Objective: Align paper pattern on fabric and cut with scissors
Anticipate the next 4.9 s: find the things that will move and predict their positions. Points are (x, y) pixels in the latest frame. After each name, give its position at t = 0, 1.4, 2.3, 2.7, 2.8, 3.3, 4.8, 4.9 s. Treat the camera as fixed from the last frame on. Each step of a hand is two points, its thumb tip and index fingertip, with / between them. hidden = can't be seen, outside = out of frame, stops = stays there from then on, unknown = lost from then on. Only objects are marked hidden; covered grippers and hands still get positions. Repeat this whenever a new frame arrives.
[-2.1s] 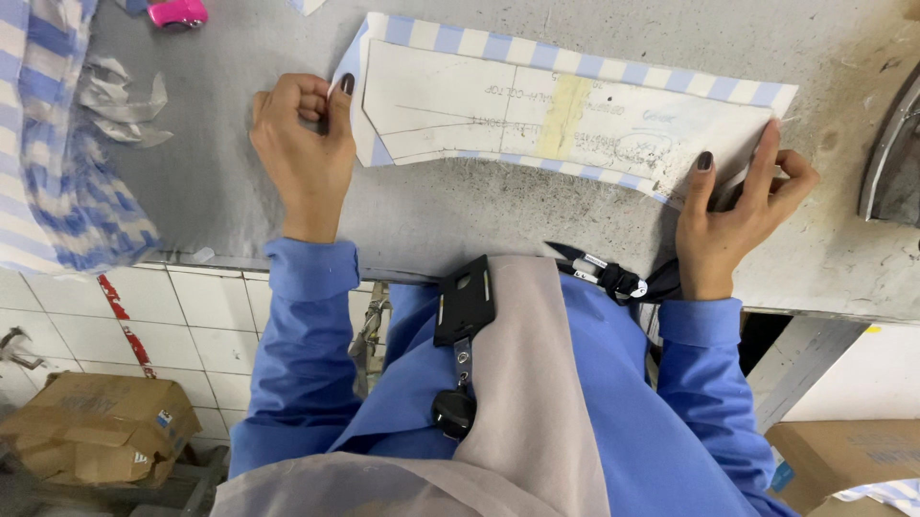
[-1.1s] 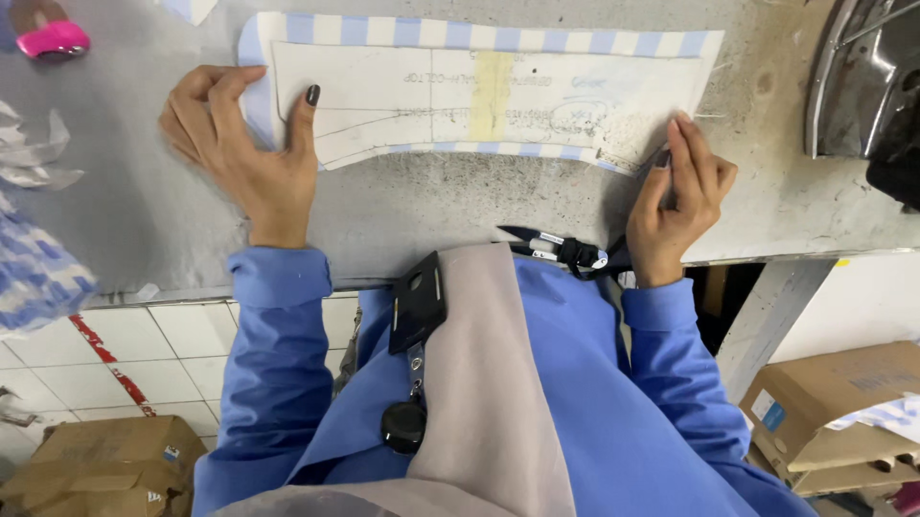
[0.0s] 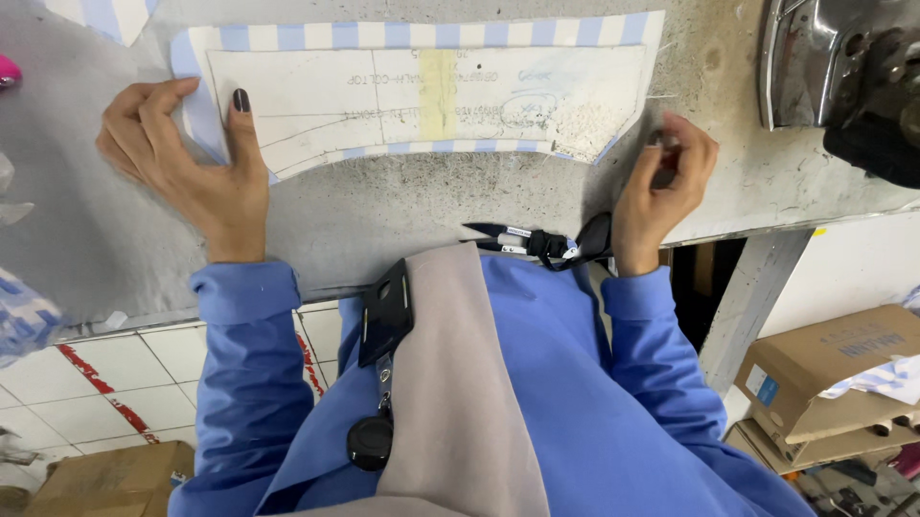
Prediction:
left hand: (237, 101)/(195, 90) (224, 102)/(191, 94) (173, 64)/(173, 74) (167, 55)/(167, 70) (170, 57)/(170, 69) (171, 74)/(165, 69) (233, 118)/(199, 109) (236, 117)/(197, 106)
right hand: (660, 144)/(666, 115) (609, 138)/(613, 93) (617, 144)/(639, 93) (616, 141)/(627, 97) (617, 142)/(620, 97) (618, 141)/(611, 98) (617, 138)/(602, 103) (617, 139)/(600, 104)

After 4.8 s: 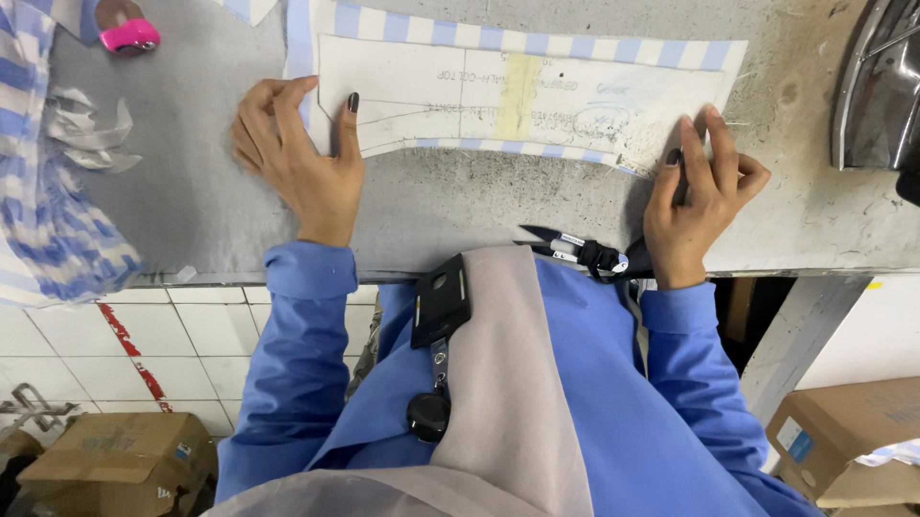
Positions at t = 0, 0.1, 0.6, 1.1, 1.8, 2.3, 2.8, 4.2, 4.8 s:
white paper pattern with yellow tape: (517, 98) (518, 100) (537, 108) (561, 120) (503, 137) (478, 138) (479, 137) (652, 98) (582, 127)
left hand: (340, 95)/(311, 85) (342, 95)/(308, 82) (342, 89)/(306, 83) (343, 90)/(306, 84) (337, 93)/(306, 82) (334, 90)/(303, 79) (339, 92)/(318, 74) (302, 52)/(295, 54) (350, 76)/(307, 86)
right hand: (687, 157)/(678, 121) (687, 157)/(676, 121) (686, 161)/(673, 126) (687, 161)/(674, 124) (683, 158)/(679, 118) (686, 160)/(675, 121) (679, 155)/(676, 122) (729, 165)/(744, 125) (701, 138)/(714, 134)

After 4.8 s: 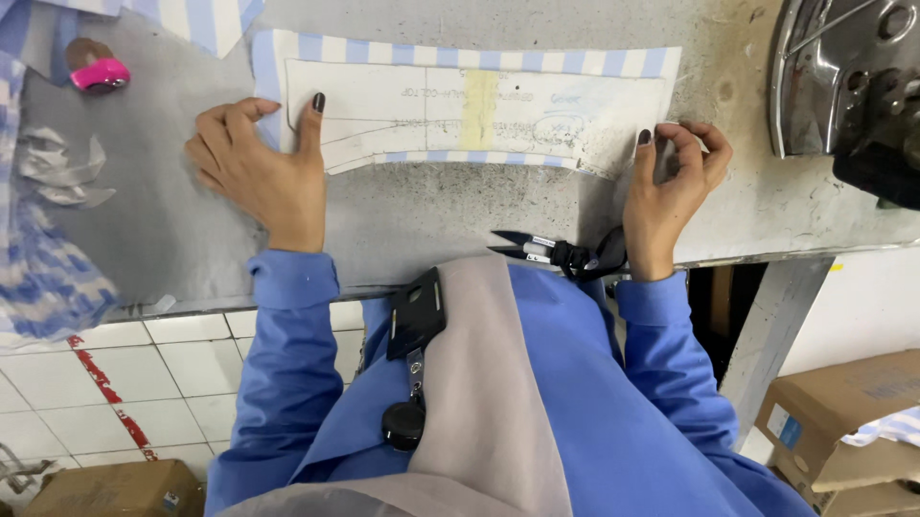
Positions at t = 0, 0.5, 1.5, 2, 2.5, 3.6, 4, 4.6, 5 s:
white paper pattern with yellow tape: (477, 112) (491, 237) stops
blue and white striped fabric piece: (474, 59) (474, 59) (388, 81) (296, 136) outside stops
blue and white striped fabric piece: (187, 20) (187, 20) outside outside outside (455, 226) (472, 215) (473, 108) (485, 101)
left hand: (313, 103)/(272, 115) (328, 258)/(305, 260) outside outside (138, 294)/(121, 267) (334, 236)/(328, 227) (313, 200)/(319, 192) (280, 84)/(271, 80) (279, 60)/(272, 55)
right hand: (646, 139)/(656, 134) (644, 232)/(662, 212) (475, 145)/(485, 131) (271, 257)/(303, 258) (102, 400)/(91, 348) (616, 186)/(611, 177) (634, 146)/(637, 161) (659, 87)/(666, 90) (673, 91)/(679, 94)

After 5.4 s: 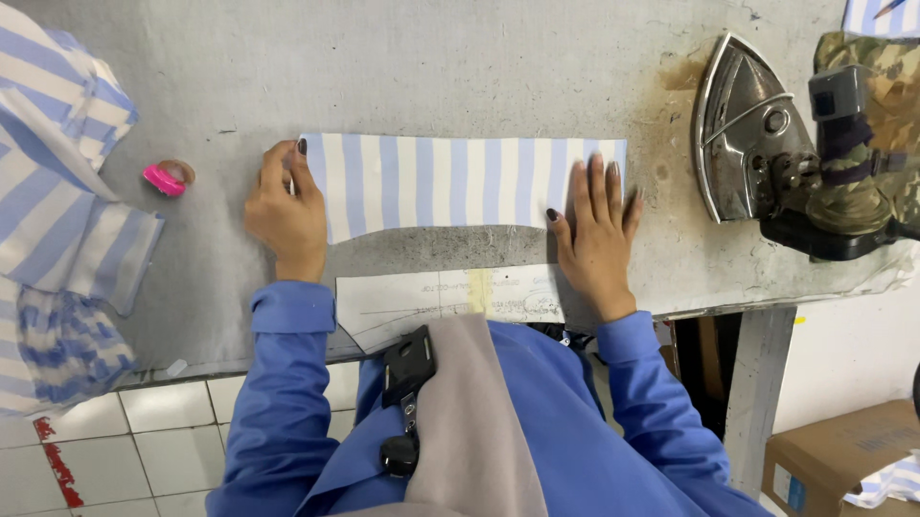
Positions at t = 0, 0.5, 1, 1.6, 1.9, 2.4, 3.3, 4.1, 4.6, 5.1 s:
white paper pattern with yellow tape: (471, 293) (471, 293) (479, 291) (485, 273) (483, 191) (477, 181) (479, 184) (466, 183) (475, 181) (477, 184)
blue and white striped fabric piece: (463, 181) (469, 155) stops
left hand: (292, 154)/(289, 146) (302, 204)/(262, 172) (363, 301)/(333, 278) (341, 284)/(341, 296) (312, 205)/(316, 222) (319, 187)/(318, 200) (321, 182)/(317, 201) (318, 192)/(315, 203) (321, 185)/(317, 199) (332, 181)/(322, 188)
right hand: (558, 210)/(581, 164) (592, 208)/(628, 172) (594, 283)/(623, 272) (598, 284)/(606, 274) (608, 205)/(625, 184) (598, 188)/(608, 189) (602, 189)/(611, 193) (600, 183)/(617, 172) (601, 181)/(615, 175) (644, 200)/(638, 176)

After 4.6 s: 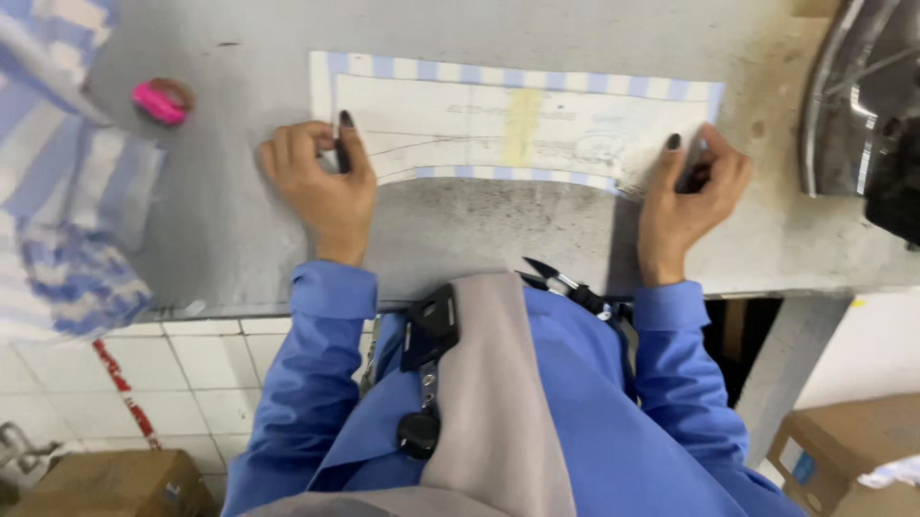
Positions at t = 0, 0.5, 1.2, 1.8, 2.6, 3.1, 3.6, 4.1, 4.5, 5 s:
left hand: (337, 127)/(333, 145) (350, 122)/(339, 131) (335, 122)/(326, 136) (322, 108)/(312, 113) (328, 103)/(317, 104) (359, 118)/(302, 104) (318, 134)/(299, 133) (318, 149)/(312, 155) (308, 144)/(294, 140) (311, 145)/(302, 150)
right hand: (680, 141)/(698, 134) (726, 167)/(725, 136) (660, 162)/(693, 126) (663, 169)/(708, 128) (670, 168)/(706, 134) (709, 167)/(724, 135) (675, 162)/(698, 127) (676, 172)/(693, 128) (672, 168)/(697, 130) (668, 166)/(700, 128)

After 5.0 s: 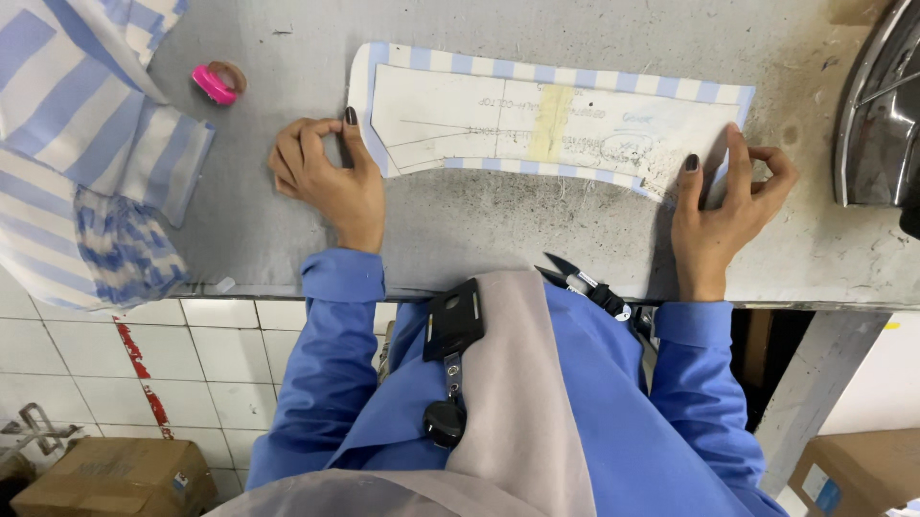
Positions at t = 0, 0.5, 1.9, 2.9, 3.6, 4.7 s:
small black thread snips: (581, 283) (581, 283) (588, 279) (689, 240) (631, 220) (679, 226)
left hand: (350, 130)/(342, 133) (364, 79)/(362, 82) (402, 133)/(398, 117) (619, 213)/(639, 175) (626, 202)/(645, 175) (492, 175)/(491, 136)
right hand: (698, 163)/(732, 126) (699, 160)/(735, 128) (596, 280)/(592, 269) (716, 242)/(673, 228) (646, 216)/(610, 249) (684, 242)/(674, 234)

